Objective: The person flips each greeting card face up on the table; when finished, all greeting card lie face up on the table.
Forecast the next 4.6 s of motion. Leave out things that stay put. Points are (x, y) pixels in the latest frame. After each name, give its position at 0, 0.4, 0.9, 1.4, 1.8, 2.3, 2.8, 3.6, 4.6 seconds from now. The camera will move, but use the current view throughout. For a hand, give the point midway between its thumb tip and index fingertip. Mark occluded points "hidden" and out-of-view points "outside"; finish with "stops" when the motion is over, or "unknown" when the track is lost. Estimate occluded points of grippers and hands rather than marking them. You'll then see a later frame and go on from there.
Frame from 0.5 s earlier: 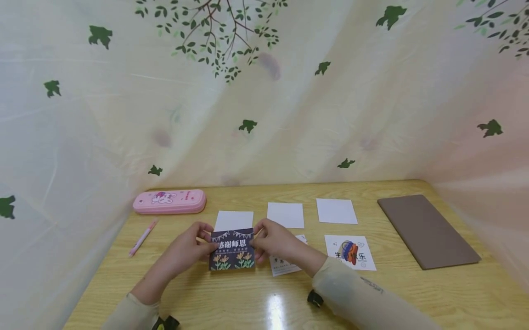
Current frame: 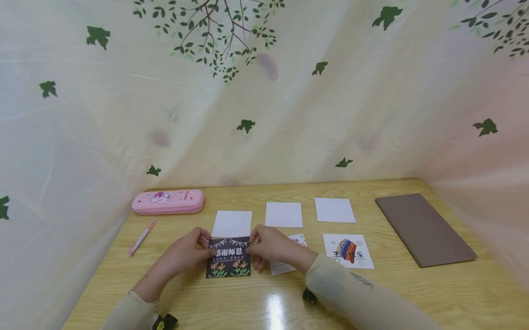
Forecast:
left hand: (214, 245) (213, 248) (213, 249) (213, 245) (217, 233) (222, 224) stops
right hand: (249, 249) (248, 254) (248, 254) (247, 252) (250, 241) (250, 228) (250, 221) (249, 227) (248, 227)

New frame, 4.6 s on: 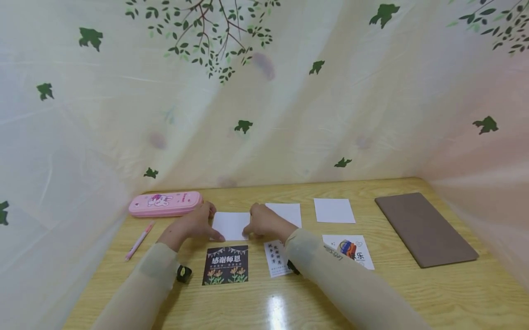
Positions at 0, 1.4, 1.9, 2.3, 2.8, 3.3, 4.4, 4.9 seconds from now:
white greeting card with plum blossoms: (231, 225) (232, 224) (233, 218) (235, 211) (234, 203) (235, 198) stops
left hand: (221, 225) (222, 221) (221, 213) (219, 204) (218, 197) (218, 196) (223, 208) (223, 211)
right hand: (247, 229) (249, 216) (251, 209) (253, 202) (253, 194) (256, 191) (262, 192) (264, 193)

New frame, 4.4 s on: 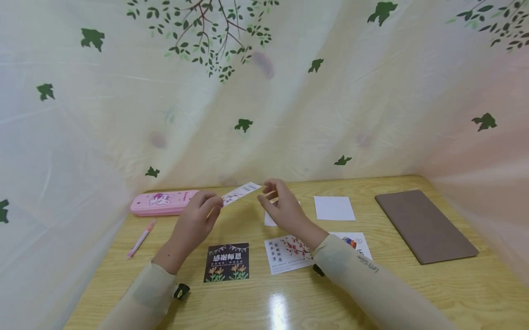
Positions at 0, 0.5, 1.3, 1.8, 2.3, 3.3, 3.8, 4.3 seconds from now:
white greeting card with plum blossoms: (239, 193) (239, 196) (245, 205) (245, 206) (244, 207) (242, 208) (239, 211) (233, 212)
left hand: (223, 206) (224, 208) (228, 216) (228, 216) (227, 216) (223, 203) (222, 207) (217, 210)
right hand: (262, 190) (264, 191) (260, 195) (262, 196) (263, 197) (261, 198) (257, 201) (252, 205)

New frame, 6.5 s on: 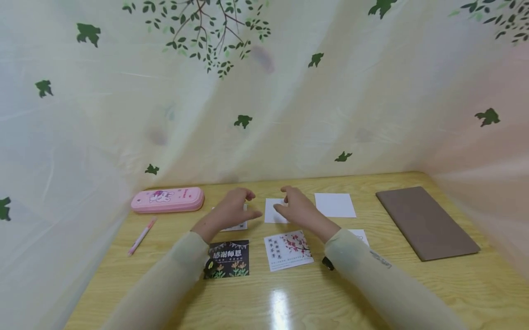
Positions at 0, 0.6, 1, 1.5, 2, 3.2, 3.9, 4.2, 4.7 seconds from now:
white greeting card with plum blossoms: (276, 212) (276, 212) (282, 209) (282, 209) (282, 209) (283, 209) (283, 210) (282, 205) (281, 198)
left hand: (259, 205) (270, 208) (269, 208) (269, 207) (271, 207) (271, 208) (270, 206) (269, 200) (267, 191)
right hand: (279, 197) (295, 202) (298, 206) (297, 207) (298, 209) (299, 205) (299, 204) (298, 199) (299, 191)

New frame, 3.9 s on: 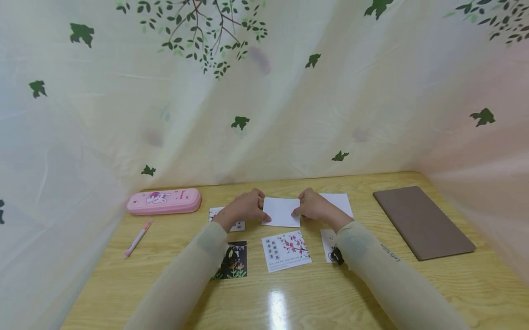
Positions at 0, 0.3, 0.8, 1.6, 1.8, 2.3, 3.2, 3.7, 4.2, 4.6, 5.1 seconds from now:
white greeting card with plum blossoms: (281, 212) (281, 207) (279, 199) (280, 187) (279, 184) (281, 184) (284, 187) (285, 193) stops
left hand: (268, 208) (267, 202) (265, 193) (262, 184) (262, 186) (263, 188) (264, 192) (267, 198) (266, 199) (265, 199) (257, 181)
right hand: (297, 205) (296, 201) (296, 193) (297, 179) (297, 177) (303, 177) (299, 184) stops

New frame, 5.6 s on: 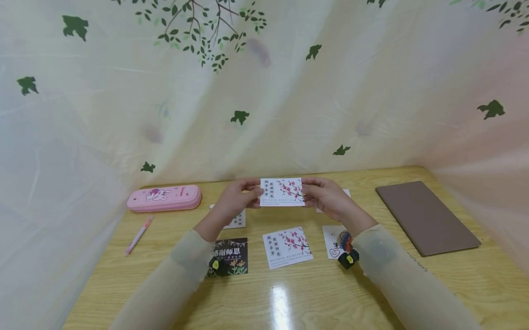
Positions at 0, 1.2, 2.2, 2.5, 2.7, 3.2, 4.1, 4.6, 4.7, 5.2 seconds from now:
white greeting card with plum blossoms: (282, 192) (282, 203) stops
left hand: (263, 186) (266, 201) (269, 193) (283, 193) (294, 193) (314, 196) (320, 203) stops
right hand: (301, 185) (296, 197) (300, 191) (311, 189) (317, 189) (342, 190) (345, 199) stops

